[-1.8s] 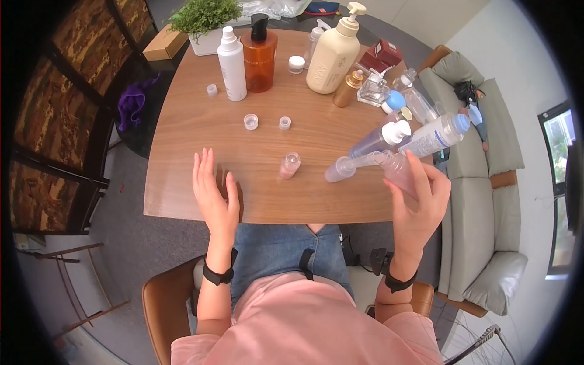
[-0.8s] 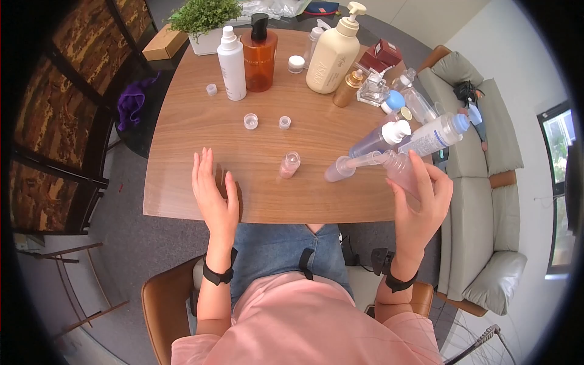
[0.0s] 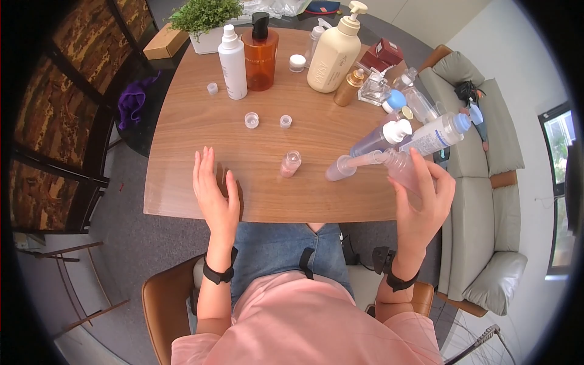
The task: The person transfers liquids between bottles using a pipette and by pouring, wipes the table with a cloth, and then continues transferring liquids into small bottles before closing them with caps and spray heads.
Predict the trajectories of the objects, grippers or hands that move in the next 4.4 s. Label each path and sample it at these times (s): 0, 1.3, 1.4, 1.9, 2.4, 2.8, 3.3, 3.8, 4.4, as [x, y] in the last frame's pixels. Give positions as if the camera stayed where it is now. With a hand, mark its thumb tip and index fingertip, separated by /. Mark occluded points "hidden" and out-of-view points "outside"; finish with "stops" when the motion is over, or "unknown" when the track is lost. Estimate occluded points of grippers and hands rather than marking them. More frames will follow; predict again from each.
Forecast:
clear open bottle of pink liquid: [402, 170] [386, 181] [386, 181] [386, 181] [383, 181] [379, 181] [379, 184] [383, 180] [385, 181]
left hand: [226, 173]/[210, 149] [231, 173]/[222, 153] [231, 172]/[223, 154] [231, 178]/[236, 168] [235, 177]/[239, 168] [229, 173]/[229, 164] stops
right hand: [395, 182]/[412, 149] [370, 183]/[383, 169] [370, 183]/[381, 170] [369, 183]/[381, 170] [369, 182]/[381, 171] [370, 185]/[383, 171] [369, 187]/[382, 172] [370, 182]/[380, 171] [371, 181]/[381, 174]

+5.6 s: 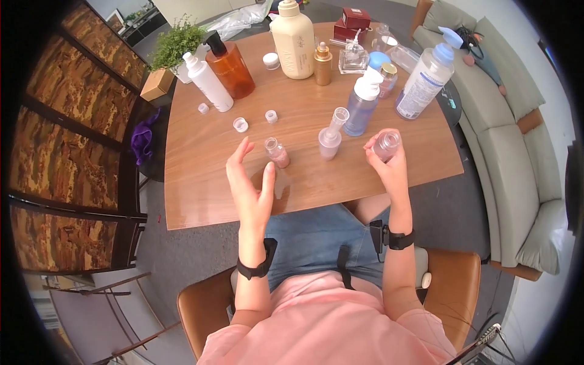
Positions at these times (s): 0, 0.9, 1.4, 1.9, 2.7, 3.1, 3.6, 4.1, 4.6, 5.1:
clear open bottle of pink liquid: [385, 146] [385, 146] [385, 147] [385, 147] [386, 148] [386, 148] [385, 148] [386, 147] [388, 143] [372, 121]
small clear vial of pink liquid: [277, 153] [276, 152] [277, 156] [276, 156] [279, 159] [281, 162] stops
left hand: [269, 165]/[245, 140] [287, 165]/[254, 137] [283, 164]/[257, 138] [284, 165]/[259, 138] [287, 167]/[273, 147] stops
right hand: [367, 150]/[377, 139] [367, 150]/[377, 138] [367, 150]/[378, 139] [367, 150]/[377, 139] [367, 151]/[377, 138] [367, 151]/[377, 138] [366, 150]/[377, 138] [367, 150]/[378, 137] [353, 143]/[372, 124] [332, 125]/[355, 107]

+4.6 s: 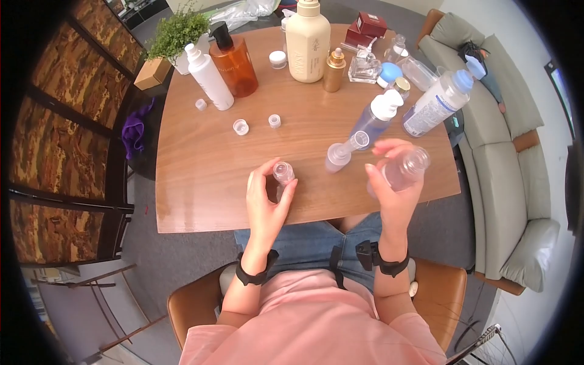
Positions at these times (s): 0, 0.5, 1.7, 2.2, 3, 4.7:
clear open bottle of pink liquid: [401, 171] [392, 149] [430, 159] [441, 168] [385, 155] [394, 135]
clear tapered pipette tube: [354, 143] [360, 138] [390, 137] [402, 141] [355, 141] [354, 141]
right hand: [365, 166]/[388, 149] [348, 147]/[375, 131] [388, 138]/[427, 127] [402, 140]/[439, 132] [346, 150]/[374, 137] [400, 148]/[397, 114]

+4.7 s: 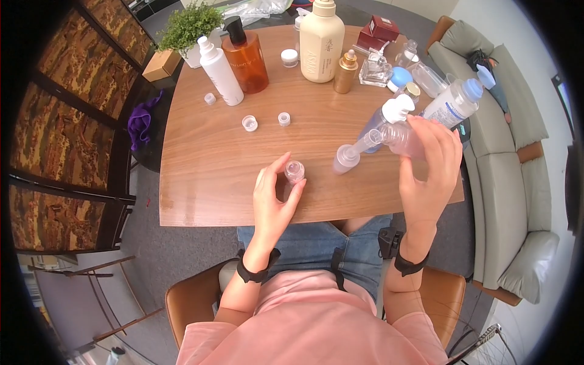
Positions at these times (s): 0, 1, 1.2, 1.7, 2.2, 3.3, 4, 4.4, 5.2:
clear open bottle of pink liquid: [404, 140] [403, 139] [403, 139] [402, 139] [403, 139] [423, 159] [395, 173] stops

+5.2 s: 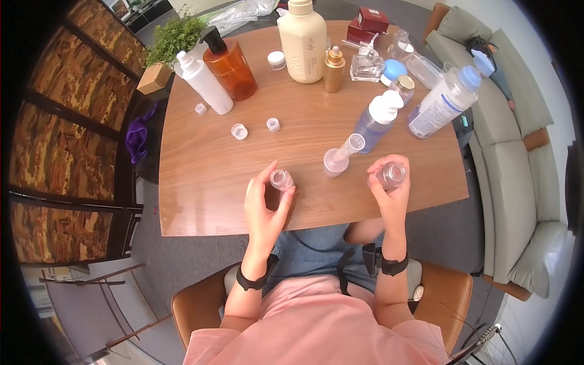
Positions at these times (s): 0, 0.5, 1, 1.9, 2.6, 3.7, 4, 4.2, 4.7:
clear open bottle of pink liquid: [390, 176] [390, 176] [390, 176] [389, 176] [390, 176] [390, 176] [391, 175] [396, 168] [401, 147]
right hand: [369, 177]/[382, 162] [369, 177]/[383, 163] [369, 177]/[383, 163] [369, 177]/[383, 162] [370, 175]/[383, 161] [369, 176]/[383, 161] [370, 174]/[387, 160] [375, 167]/[400, 152] [393, 160]/[403, 123]

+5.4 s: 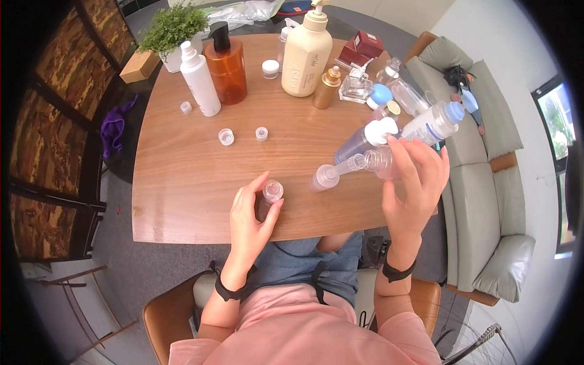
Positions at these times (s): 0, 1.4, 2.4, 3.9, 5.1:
clear open bottle of pink liquid: [388, 162] [390, 160] [390, 159] [363, 189] hidden
right hand: [392, 173]/[387, 140] [396, 168]/[384, 138] [396, 165]/[383, 137] [345, 189]/[358, 178] unknown

